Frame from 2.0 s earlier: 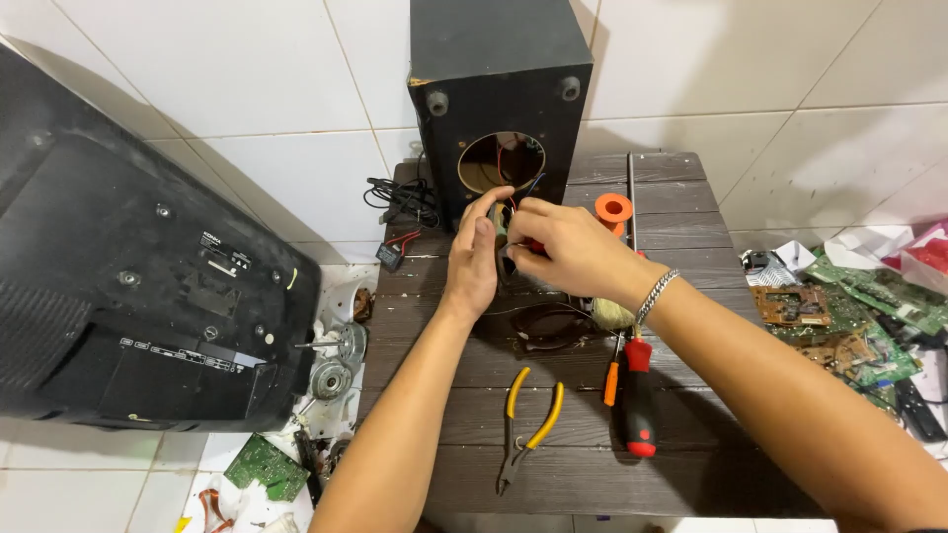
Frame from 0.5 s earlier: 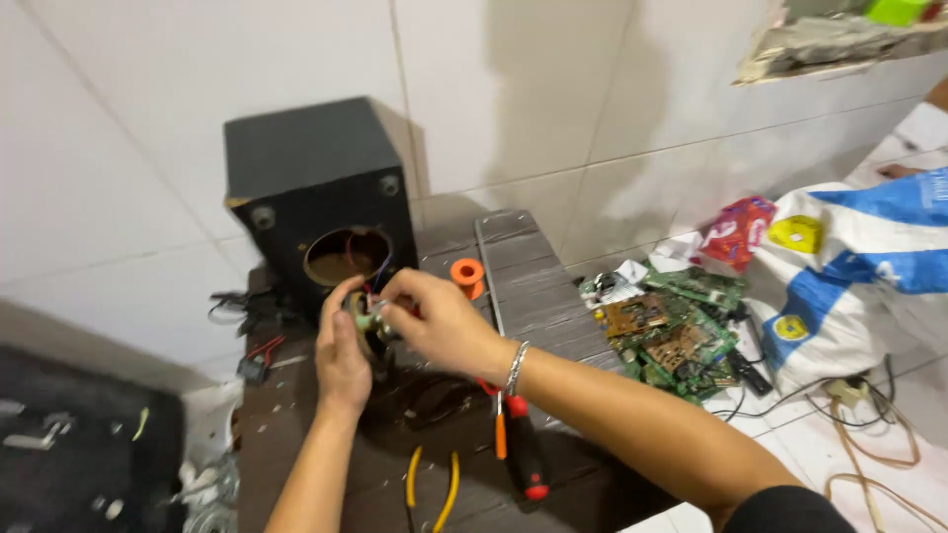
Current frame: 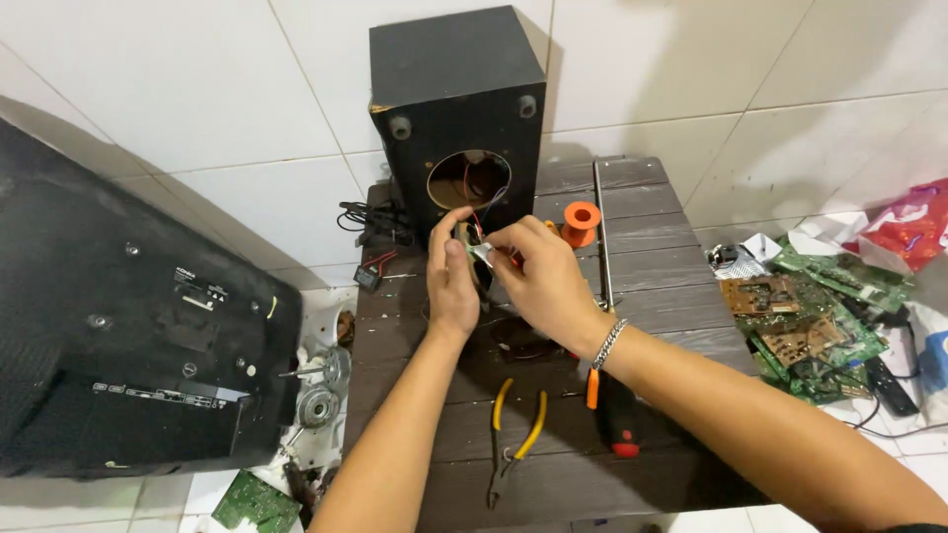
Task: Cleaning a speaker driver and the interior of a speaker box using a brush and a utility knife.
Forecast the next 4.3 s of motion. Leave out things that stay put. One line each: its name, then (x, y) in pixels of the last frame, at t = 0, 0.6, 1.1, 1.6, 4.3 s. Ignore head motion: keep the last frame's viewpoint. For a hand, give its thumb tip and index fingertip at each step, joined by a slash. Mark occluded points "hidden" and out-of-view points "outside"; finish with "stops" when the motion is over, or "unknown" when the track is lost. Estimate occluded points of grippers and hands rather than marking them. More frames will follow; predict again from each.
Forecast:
small metal speaker driver: (478, 261) (461, 259) (455, 257) (427, 259) (430, 245)
left hand: (449, 241)/(469, 209) (434, 247)/(459, 227) (427, 245)/(451, 225) (414, 227)/(431, 230) (416, 231)/(434, 222)
right hand: (498, 255)/(493, 243) (490, 270)/(487, 259) (490, 266)/(488, 256) (486, 270)/(484, 259) (487, 262)/(483, 254)

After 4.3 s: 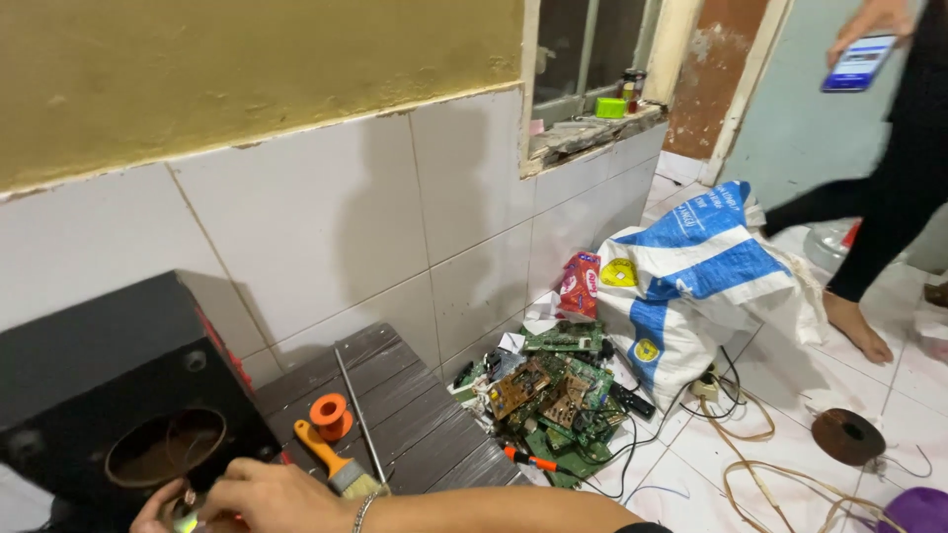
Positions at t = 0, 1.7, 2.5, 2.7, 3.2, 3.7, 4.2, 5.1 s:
small metal speaker driver: (185, 517) outside outside outside outside outside outside outside
red utility knife: hidden hidden (222, 527) (225, 526) (232, 519) outside outside outside
left hand: (156, 513)/(184, 485) outside outside/(157, 502) outside/(162, 500) outside/(176, 491) outside/(181, 486) outside/(196, 485) outside/(182, 488)

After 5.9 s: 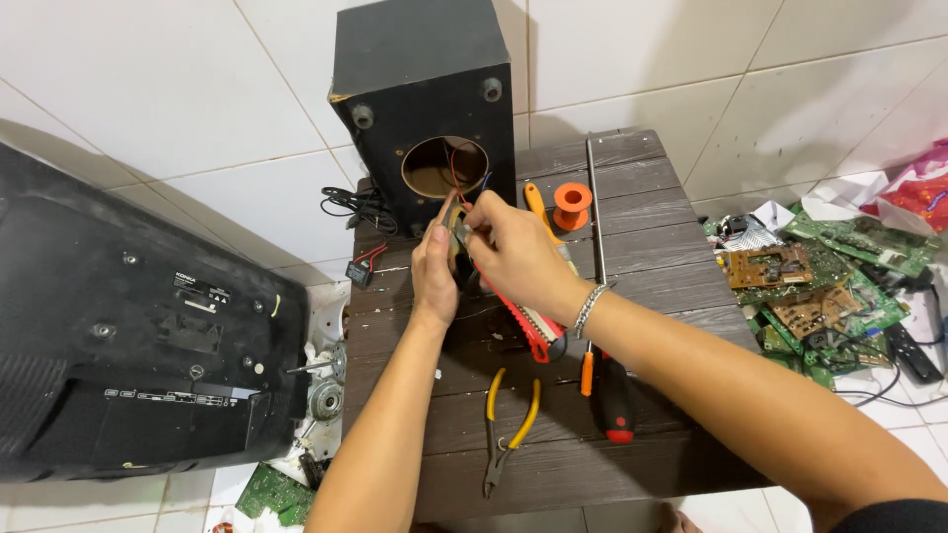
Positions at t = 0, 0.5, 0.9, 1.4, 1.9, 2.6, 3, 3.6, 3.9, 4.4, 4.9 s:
left hand: (441, 231)/(456, 193) (438, 229)/(450, 194) (436, 227)/(447, 192) (432, 226)/(444, 194) (430, 225)/(448, 202) (429, 226)/(447, 210) (428, 224)/(447, 208) (430, 213)/(455, 210) (429, 208)/(453, 206) (428, 206)/(454, 207) (425, 205)/(449, 199)

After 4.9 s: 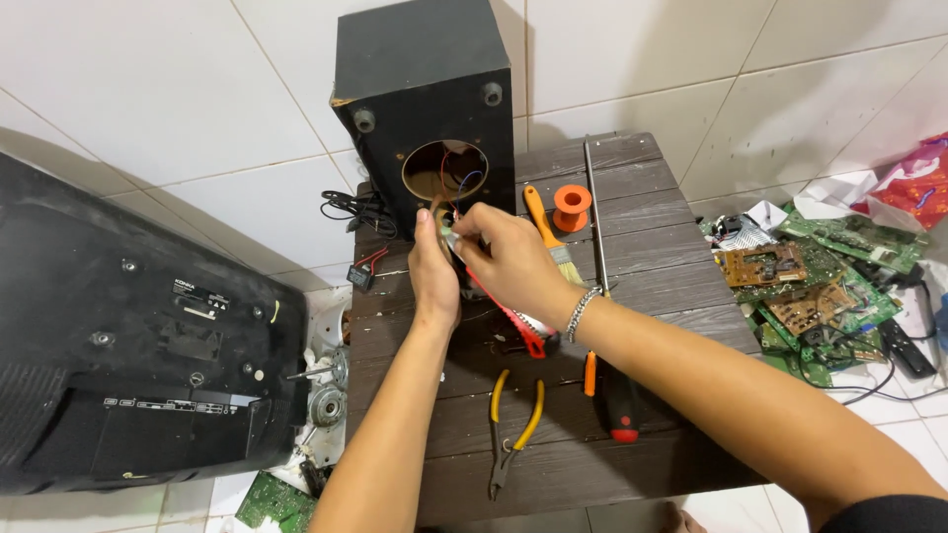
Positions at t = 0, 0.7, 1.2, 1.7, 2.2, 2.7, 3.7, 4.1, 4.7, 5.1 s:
small metal speaker driver: (450, 240) (454, 245) (458, 254) (456, 254) (455, 253) (452, 254) (468, 250) (461, 247) (459, 242) (460, 252)
red utility knife: (517, 317) (517, 318) (535, 316) (529, 320) (543, 315) (529, 322) (537, 295) (588, 290) (564, 306) (564, 306)
paintbrush with orange handle: (550, 237) (550, 237) (550, 237) (550, 237) (550, 237) (550, 237) (550, 237) (550, 237) (545, 235) (463, 189)
right hand: (462, 246)/(458, 234) (464, 242)/(462, 232) (470, 247)/(465, 239) (467, 249)/(463, 240) (467, 251)/(463, 241) (466, 253)/(461, 244) (570, 160)/(569, 122) (595, 198)/(601, 187) (549, 249)/(557, 220) (453, 221)/(452, 189)

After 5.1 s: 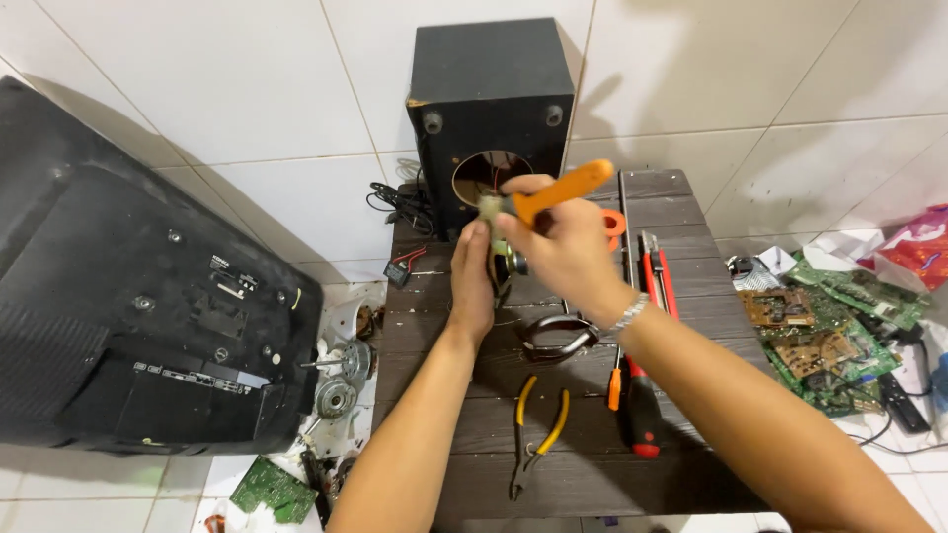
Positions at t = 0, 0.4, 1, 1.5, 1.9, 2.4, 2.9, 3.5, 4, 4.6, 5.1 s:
small metal speaker driver: (502, 262) (492, 267) (498, 254) (493, 253) (486, 251) (495, 257) (498, 254) (496, 253) (501, 254) (494, 262) (493, 263)
red utility knife: (658, 281) (658, 281) (658, 281) (658, 281) (658, 281) (658, 281) (658, 281) (660, 270) (618, 209) (475, 249) (497, 243)
paintbrush with orange handle: (542, 198) (521, 242) (574, 245) (605, 255) (633, 254) (643, 296) stops
left hand: (480, 218)/(495, 209) (470, 220)/(489, 216) (473, 221)/(489, 211) (460, 218)/(478, 211) (445, 216)/(476, 210) (459, 216)/(482, 210) (459, 220)/(486, 215) (459, 221)/(487, 215) (462, 221)/(485, 223) (470, 209)/(495, 216) (459, 218)/(484, 218)
right hand: (509, 230)/(511, 201) (500, 258)/(495, 237) (541, 265)/(535, 250) (569, 243)/(572, 242) (614, 265)/(640, 240) (633, 267)/(653, 260) (644, 249)/(660, 249) (643, 262)/(665, 263) (683, 187)/(689, 180) (510, 250)/(500, 240) (501, 254)/(495, 251)

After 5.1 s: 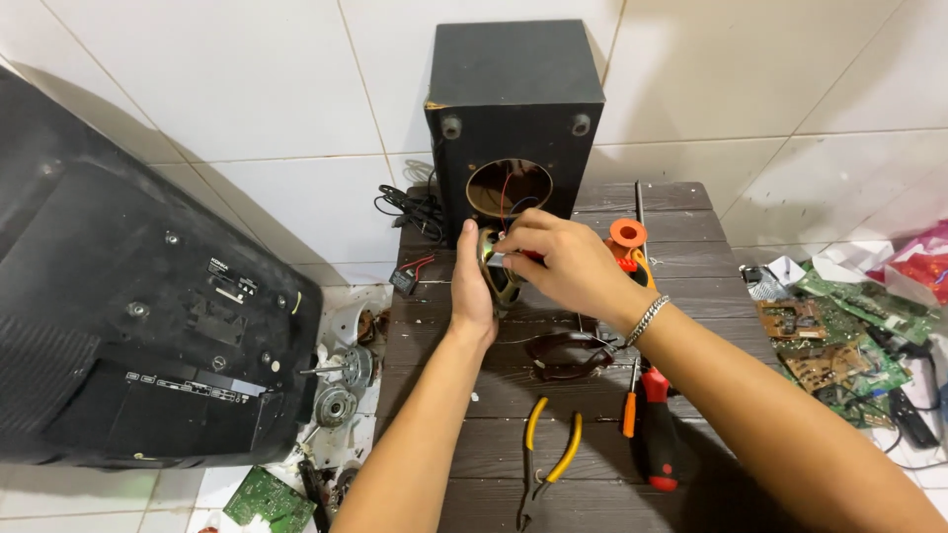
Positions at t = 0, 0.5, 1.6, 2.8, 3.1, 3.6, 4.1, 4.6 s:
small metal speaker driver: (499, 269) (502, 266) (490, 263) (467, 260) (475, 257) (479, 255) (495, 256) (496, 258)
red utility knife: (533, 261) (592, 250) (557, 321) (569, 274) (570, 274) (561, 275) (574, 273) (604, 321)
left hand: (466, 222)/(491, 222) (470, 211)/(495, 220) (447, 223)/(472, 228) (446, 237)/(456, 243) (454, 239)/(452, 237) (471, 228)/(457, 235) (474, 242)/(476, 229) (468, 216)/(488, 219)
right hand: (509, 261)/(504, 258) (532, 264)/(524, 246) (508, 280)/(503, 267) (509, 285)/(504, 272) (508, 284)/(505, 271) (505, 284)/(499, 270) (514, 281)/(510, 271) (517, 268)/(514, 259)

